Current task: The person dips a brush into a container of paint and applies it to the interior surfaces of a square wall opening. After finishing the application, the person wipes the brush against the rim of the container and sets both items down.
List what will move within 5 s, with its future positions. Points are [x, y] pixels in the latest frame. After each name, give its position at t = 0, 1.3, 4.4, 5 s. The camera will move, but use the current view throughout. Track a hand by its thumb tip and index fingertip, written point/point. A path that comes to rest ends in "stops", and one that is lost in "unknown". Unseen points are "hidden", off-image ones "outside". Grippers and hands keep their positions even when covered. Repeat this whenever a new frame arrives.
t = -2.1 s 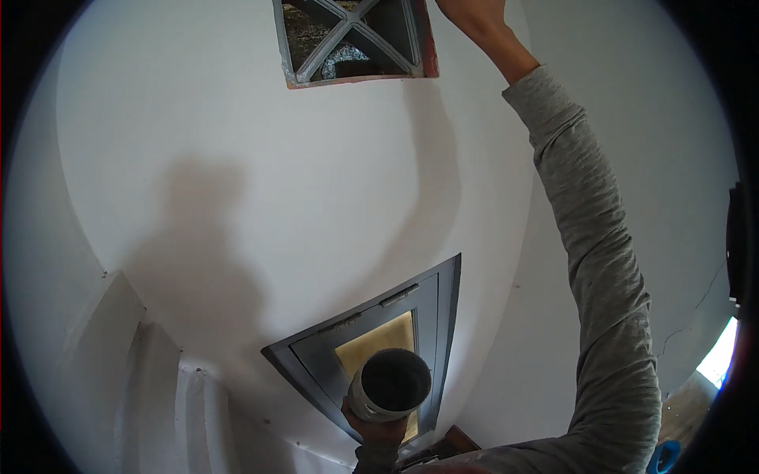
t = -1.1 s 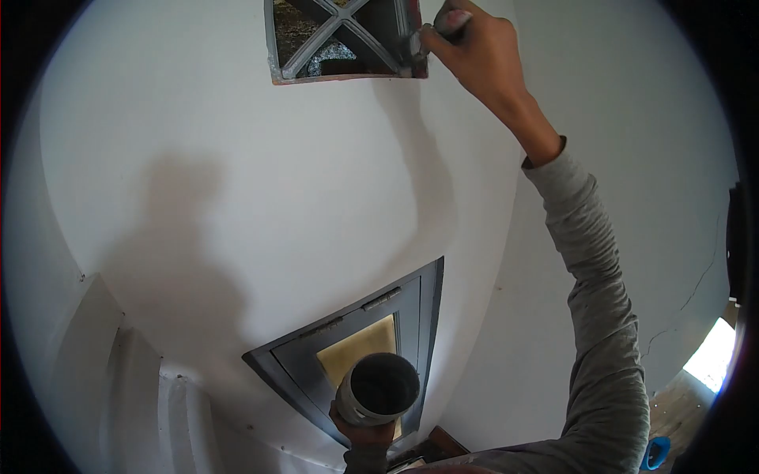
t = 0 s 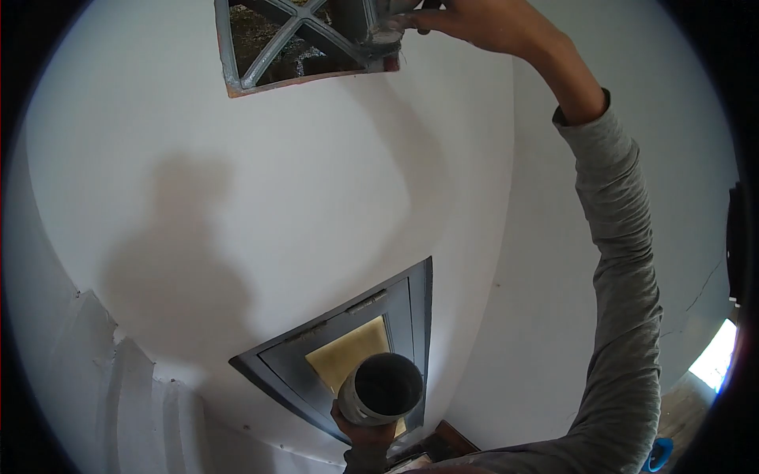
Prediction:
gray cylindrical paint container: [382, 389] [371, 391] [337, 419] [350, 412]
red-handled paintbrush: [389, 23] [337, 40] hidden [239, 31]
left hand: [333, 402]/[355, 377] [322, 403]/[344, 377] [300, 444]/[310, 413] [306, 436]/[322, 406]
right hand: [408, 17]/[421, 7] [348, 40]/[343, 32] outside [257, 28]/[253, 20]

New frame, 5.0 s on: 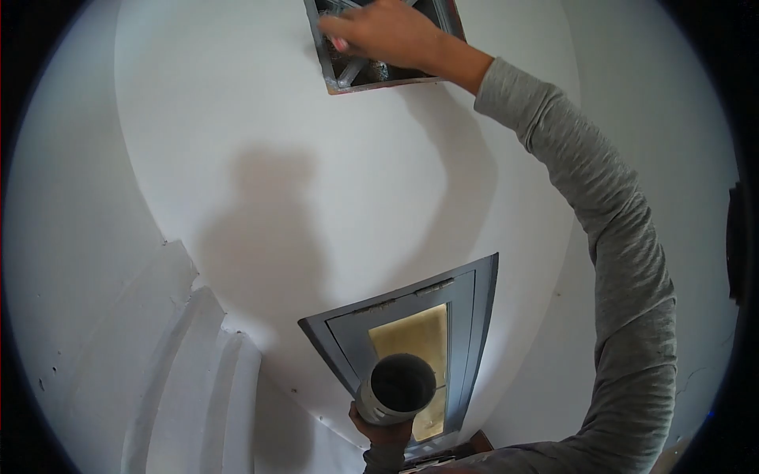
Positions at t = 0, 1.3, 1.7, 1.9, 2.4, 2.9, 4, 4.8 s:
gray cylindrical paint container: [397, 389] [367, 389] [366, 386] [366, 384] [374, 383] [393, 379] [380, 384] [391, 382]
red-handled paintbrush: [332, 39] hidden hidden outside [452, 28] [410, 9] [430, 16] [431, 49]
left hand: [350, 404]/[372, 379] [379, 403]/[334, 385] unknown
right hand: [348, 37]/[344, 30] outside unknown

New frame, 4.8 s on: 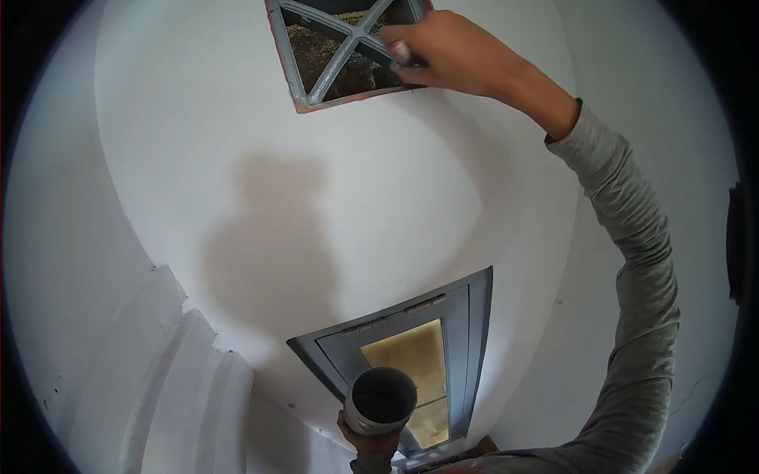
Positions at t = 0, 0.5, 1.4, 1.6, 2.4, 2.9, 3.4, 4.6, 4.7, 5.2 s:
gray cylindrical paint container: [381, 401] [375, 399] [380, 400] [370, 401] [385, 406] [400, 408] [398, 411] [412, 400] [412, 402] [405, 403]
red-handled paintbrush: [400, 55] outside [394, 19] [398, 23] [380, 24] [329, 64] [365, 45] [428, 38] [442, 42] [397, 6]
left hand: [349, 416]/[362, 389] [359, 415]/[354, 393] [375, 418]/[352, 392] [342, 416]/[352, 390] [360, 424]/[361, 398] [369, 424]/[381, 398] [360, 429]/[384, 402] [379, 418]/[394, 392] [380, 419]/[391, 394] [370, 422]/[395, 398]
right hand: [400, 64]/[405, 53] outside [394, 25]/[391, 6] [387, 11]/[399, 1] [383, 19]/[409, 11] [324, 70]/[332, 48] [361, 52]/[371, 40] [439, 36]/[443, 33] [448, 35]/[450, 30] outside

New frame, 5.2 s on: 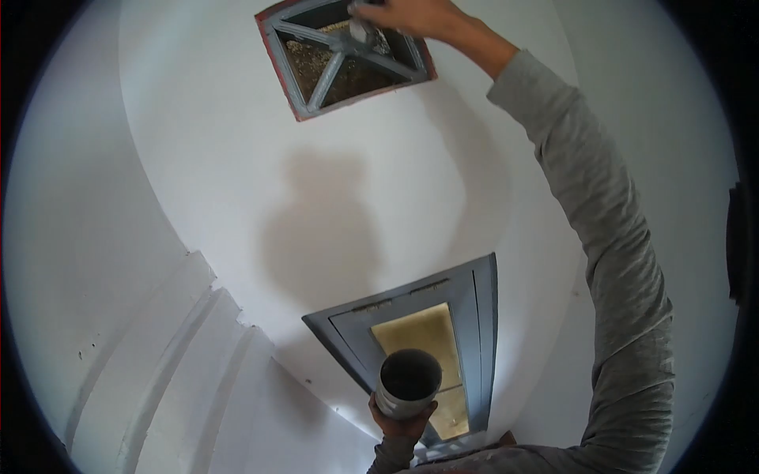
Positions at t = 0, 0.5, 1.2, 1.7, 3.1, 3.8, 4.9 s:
gray cylindrical paint container: [408, 383] [451, 411] [500, 421] [495, 426] [558, 441] [534, 454] [429, 426]
red-handled paintbrush: [361, 20] [570, 317] [535, 409] [515, 421] [557, 452] [534, 465] [443, 424]
left hand: [373, 398]/[400, 378] [432, 410]/[457, 402] [481, 408]/[500, 412] [476, 407]/[497, 406] outside [431, 458]/[423, 459] outside
right hand: outside [601, 313]/[608, 296] [528, 424]/[529, 403] [512, 431]/[515, 415] [538, 456]/[563, 442] [516, 466]/[540, 453] [436, 444]/[429, 419]

